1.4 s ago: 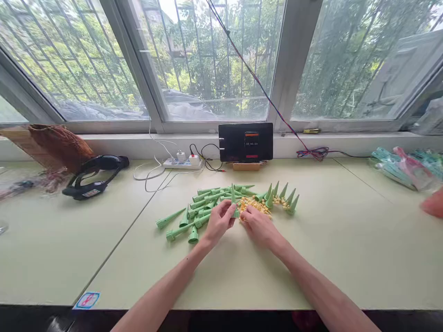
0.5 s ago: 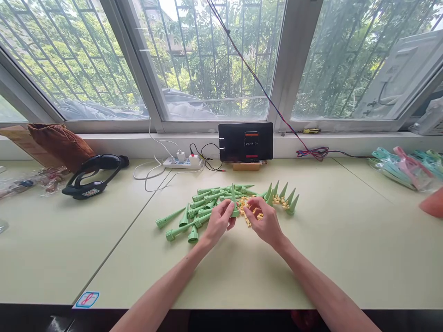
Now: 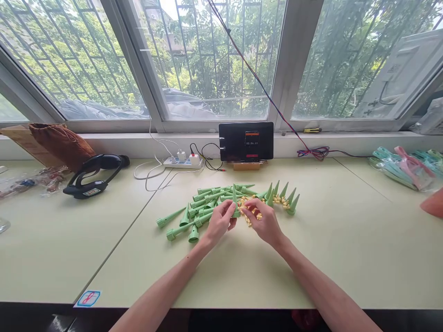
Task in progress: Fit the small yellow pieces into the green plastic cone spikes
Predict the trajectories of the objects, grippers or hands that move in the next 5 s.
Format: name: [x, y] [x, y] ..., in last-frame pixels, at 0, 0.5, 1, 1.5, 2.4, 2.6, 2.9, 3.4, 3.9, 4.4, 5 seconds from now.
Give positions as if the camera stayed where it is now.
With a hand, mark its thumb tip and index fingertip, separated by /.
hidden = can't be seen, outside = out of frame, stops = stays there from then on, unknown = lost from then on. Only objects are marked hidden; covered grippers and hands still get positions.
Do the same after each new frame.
left hand: [237, 203]/[237, 211] [238, 205]/[237, 212] [238, 204]/[236, 212] [238, 207]/[237, 211] [240, 210]/[241, 212] [239, 207]/[239, 210] [237, 204]/[236, 208] [240, 210]/[240, 212] [244, 214]/[246, 212] [239, 205]/[237, 211] [242, 208]/[241, 209]
right hand: [245, 209]/[244, 209] [245, 208]/[244, 209] [244, 209]/[245, 212] [242, 210]/[246, 215] [245, 207]/[254, 220] [245, 207]/[248, 217] [243, 209]/[243, 209] [247, 208]/[251, 217] [248, 206]/[255, 217] [245, 208]/[243, 211] [246, 208]/[253, 220]

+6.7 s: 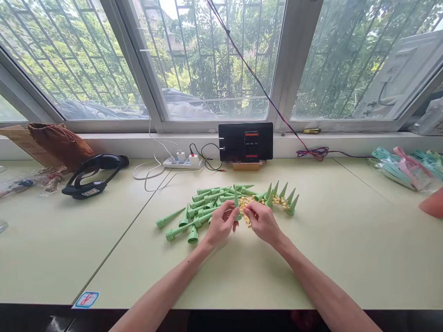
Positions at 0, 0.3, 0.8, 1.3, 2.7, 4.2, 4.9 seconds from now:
left hand: [240, 209]/[240, 210] [242, 211]/[241, 213] [238, 205]/[235, 210] [239, 207]/[237, 212] [240, 208]/[238, 212] [240, 208]/[245, 206] [242, 213]/[244, 203]

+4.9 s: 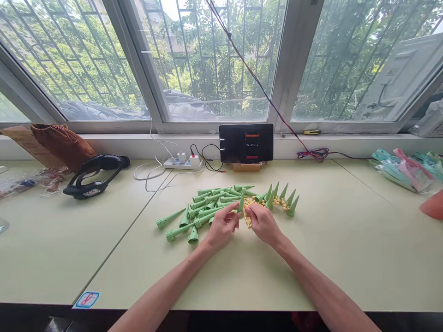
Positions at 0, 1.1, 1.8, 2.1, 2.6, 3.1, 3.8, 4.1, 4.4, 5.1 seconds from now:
small yellow plastic piece: [246, 207] [244, 208] [246, 208] [246, 209] [244, 209] [245, 209] [245, 209] [245, 209] [245, 210] [241, 215]
left hand: [242, 214]/[245, 203] [241, 209]/[246, 204] [242, 213]/[243, 203] [242, 212]/[243, 203] [242, 209]/[247, 207] [243, 211]/[245, 205] [242, 212]/[244, 206] [242, 212]/[245, 206] [242, 210]/[246, 208] [244, 212]/[241, 221]
right hand: [248, 209]/[252, 220] [247, 209]/[247, 214] [247, 209]/[250, 218] [247, 209]/[249, 218] [247, 210]/[248, 217] [247, 210]/[249, 218] [247, 210]/[249, 218] [248, 210]/[249, 218] [246, 210]/[248, 217] [242, 216]/[244, 224]

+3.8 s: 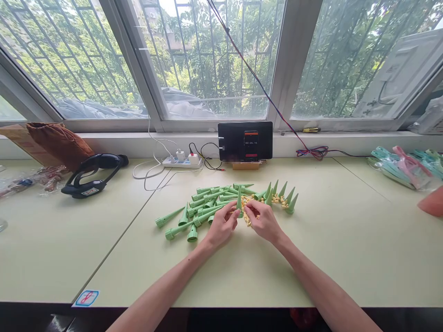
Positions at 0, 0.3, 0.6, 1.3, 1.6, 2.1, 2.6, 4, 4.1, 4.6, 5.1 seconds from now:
green plastic cone spike: [239, 204] [240, 204] [240, 204] [240, 204] [240, 204] [240, 204] [240, 204] [235, 218] stops
left hand: [241, 210]/[243, 204] [241, 210]/[245, 204] [241, 208]/[245, 206] [243, 210]/[240, 219] [242, 210]/[240, 220] [242, 211]/[241, 220] [242, 208]/[240, 219] [241, 214]/[239, 215] [240, 213]/[238, 216] [234, 206]/[234, 210] [236, 207]/[235, 211]
right hand: [246, 208]/[248, 216] [246, 208]/[248, 216] [245, 209]/[247, 215] [241, 214]/[243, 222] [241, 215]/[244, 224] [242, 215]/[244, 225] [241, 212]/[243, 220] [253, 200]/[256, 211] [253, 200]/[255, 210] [253, 207]/[248, 209] [254, 206]/[250, 212]

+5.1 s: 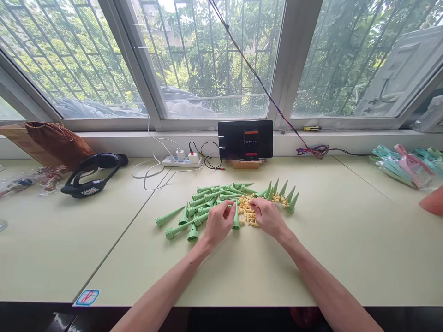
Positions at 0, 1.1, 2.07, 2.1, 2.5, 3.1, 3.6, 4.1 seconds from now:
small yellow plastic piece: hidden hidden [249, 216] [249, 216] [248, 206] [244, 207] stops
left hand: [236, 206]/[236, 210] [237, 207]/[237, 212] [237, 207]/[237, 212] [237, 207]/[236, 212] [242, 213]/[241, 214] [244, 216]/[245, 215] [241, 212]/[240, 219] [239, 210]/[239, 218]
right hand: [255, 205]/[250, 211] [251, 213]/[250, 216] [254, 215]/[252, 219] [254, 215]/[252, 219] [250, 205]/[248, 208] [246, 206]/[245, 208] [246, 206]/[243, 207] [245, 207]/[241, 207]

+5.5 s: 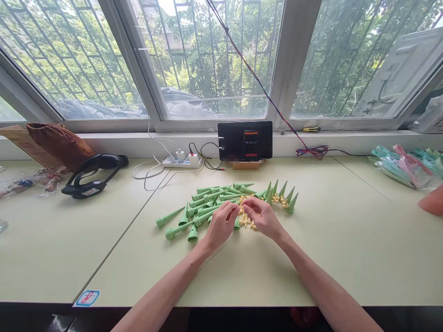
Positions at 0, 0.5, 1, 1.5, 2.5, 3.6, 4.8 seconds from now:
green plastic cone spike: [237, 222] [237, 222] [236, 219] [236, 218] [230, 203] [232, 205] [234, 204]
small yellow plastic piece: [242, 206] [250, 198] [249, 198] [249, 197] [248, 198] [243, 205] [240, 206]
left hand: [237, 209]/[239, 214] [237, 209]/[238, 213] [240, 215]/[242, 216] [242, 215]/[242, 220] [232, 204]/[238, 202] [238, 212]/[240, 198] [239, 213]/[243, 201]
right hand: [244, 206]/[242, 209] [252, 198]/[251, 204] [252, 199]/[250, 204] [251, 199]/[249, 204] [249, 200]/[247, 202] [245, 206]/[244, 205] [244, 207]/[241, 207]

